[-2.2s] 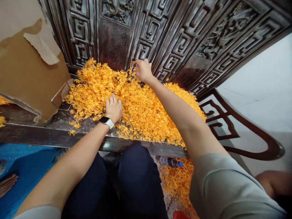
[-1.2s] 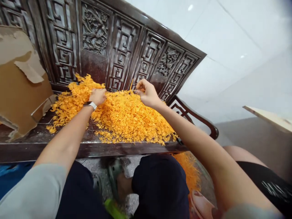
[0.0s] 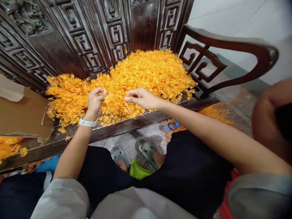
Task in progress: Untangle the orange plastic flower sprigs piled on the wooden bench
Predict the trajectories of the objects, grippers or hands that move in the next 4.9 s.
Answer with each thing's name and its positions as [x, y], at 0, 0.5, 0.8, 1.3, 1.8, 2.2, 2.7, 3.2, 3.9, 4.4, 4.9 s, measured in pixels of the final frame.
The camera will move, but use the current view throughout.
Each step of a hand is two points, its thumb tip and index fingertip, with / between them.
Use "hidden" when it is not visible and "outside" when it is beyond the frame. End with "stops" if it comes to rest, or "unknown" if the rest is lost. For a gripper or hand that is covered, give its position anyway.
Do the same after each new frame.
orange plastic flower sprig: [113, 97] [90, 96] [76, 95] [77, 89] [84, 85] [96, 88] [95, 89] [100, 96] [79, 88] [107, 93] [105, 97]
left hand: [109, 91]/[106, 95] [85, 85]/[85, 90] [70, 85]/[70, 92] [71, 82]/[71, 89] [78, 81]/[80, 85] [92, 85]/[92, 87] [91, 87]/[93, 89] [98, 89]/[97, 92] [67, 79]/[73, 87] [105, 84]/[104, 89] [88, 77]/[94, 91]
right hand: [123, 99]/[132, 101] [109, 127]/[126, 130] [114, 126]/[114, 126] [135, 73]/[137, 78] [151, 55]/[140, 72] [126, 131]/[130, 127] [124, 119]/[126, 120] [111, 106]/[116, 108] [106, 99]/[107, 109] [107, 101]/[107, 94] [111, 88]/[116, 93]

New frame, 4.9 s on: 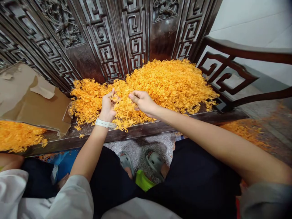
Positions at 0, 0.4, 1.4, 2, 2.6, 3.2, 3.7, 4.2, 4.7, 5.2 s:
orange plastic flower sprig: [121, 101] [127, 96] [119, 96] [131, 98] [95, 94] [122, 97] [119, 93] [129, 22] [140, 38] [147, 48]
left hand: [110, 82]/[112, 95] [122, 89]/[122, 99] [120, 92]/[116, 93] [127, 97]/[124, 100] [94, 89]/[93, 93] [118, 89]/[117, 91] [115, 85]/[114, 86] [126, 6]/[121, 28] [144, 39]/[135, 57] [147, 52]/[141, 64]
right hand: [128, 93]/[133, 98] [134, 101]/[137, 102] [149, 81]/[146, 85] [139, 98]/[146, 100] [157, 146]/[155, 146] [128, 103]/[134, 107] [122, 113]/[134, 114] unknown

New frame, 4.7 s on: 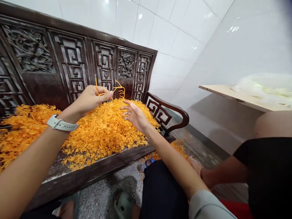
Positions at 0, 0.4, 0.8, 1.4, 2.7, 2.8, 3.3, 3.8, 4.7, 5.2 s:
orange plastic flower sprig: [114, 92] [118, 98] [112, 95] [102, 91] [102, 86] [106, 88] [104, 86] [123, 97] [114, 102] [114, 100]
left hand: [117, 94]/[110, 101] [118, 100]/[114, 105] unknown
right hand: [129, 107]/[125, 104] [129, 106]/[125, 107] [114, 158]/[115, 157] [125, 112]/[122, 111] [137, 102]/[132, 105] [133, 105]/[131, 106] [135, 104]/[129, 110] [123, 114]/[124, 115] [111, 120]/[116, 129] [108, 129]/[117, 138]

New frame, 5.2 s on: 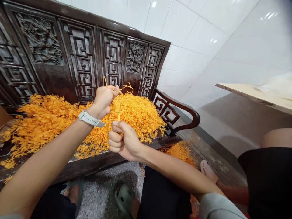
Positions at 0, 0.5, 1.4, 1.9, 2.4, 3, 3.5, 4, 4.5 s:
orange plastic flower sprig: [119, 94] [82, 80] [114, 116] [118, 126] [113, 133] [111, 126] [118, 126] [120, 125] [117, 122]
left hand: [119, 94]/[118, 94] [84, 70]/[81, 76] [120, 101]/[114, 113] [127, 122]/[116, 131] [121, 116]/[111, 127] [118, 114]/[107, 123] [126, 118]/[113, 126] [121, 120]/[110, 128] [117, 118]/[109, 125]
right hand: [112, 123]/[121, 133] [81, 178]/[97, 173] [124, 110]/[129, 113] [121, 112]/[132, 116] [140, 102]/[145, 110] [141, 101]/[137, 106] [124, 112]/[125, 113] [127, 110]/[130, 113] [122, 119]/[122, 120]

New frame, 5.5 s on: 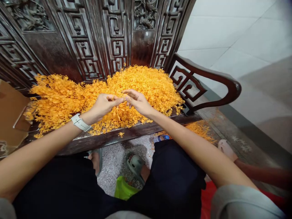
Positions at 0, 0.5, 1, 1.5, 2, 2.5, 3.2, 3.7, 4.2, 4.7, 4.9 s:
orange plastic flower sprig: [120, 105] [118, 102] [120, 101] [132, 96] [132, 88] [128, 90] [122, 94] [121, 106] [110, 88] [99, 76] [96, 73]
left hand: [124, 99]/[119, 105] [119, 94]/[116, 104] [125, 103]/[119, 107] [129, 99]/[126, 99] [125, 98]/[119, 93] unknown
right hand: [122, 98]/[122, 97] [189, 55]/[171, 63] [127, 103]/[127, 99] [160, 73]/[161, 78] [165, 74]/[166, 77] [127, 96]/[125, 97] [132, 82]/[134, 88] [135, 90]/[137, 91] [131, 88]/[133, 93] [116, 96]/[121, 104] [111, 109]/[117, 117]

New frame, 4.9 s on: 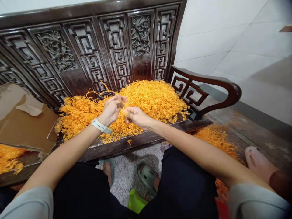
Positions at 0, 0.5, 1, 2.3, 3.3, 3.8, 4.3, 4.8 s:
orange plastic flower sprig: [107, 93] [97, 80] [104, 86] [107, 89] [101, 80] [114, 77] [121, 73] [112, 71]
left hand: [120, 96]/[118, 97] [107, 80]/[109, 84] [110, 85]/[112, 88] [111, 91]/[110, 94] [107, 79]/[108, 79] [135, 75]/[134, 78] [132, 92]/[131, 87] [114, 80]/[113, 80]
right hand: [119, 117]/[124, 123] [134, 102]/[137, 106] [145, 95]/[142, 97] [130, 102]/[131, 103] [124, 123]/[119, 124] [143, 88]/[149, 77] [129, 108]/[128, 111] [144, 84]/[145, 83]

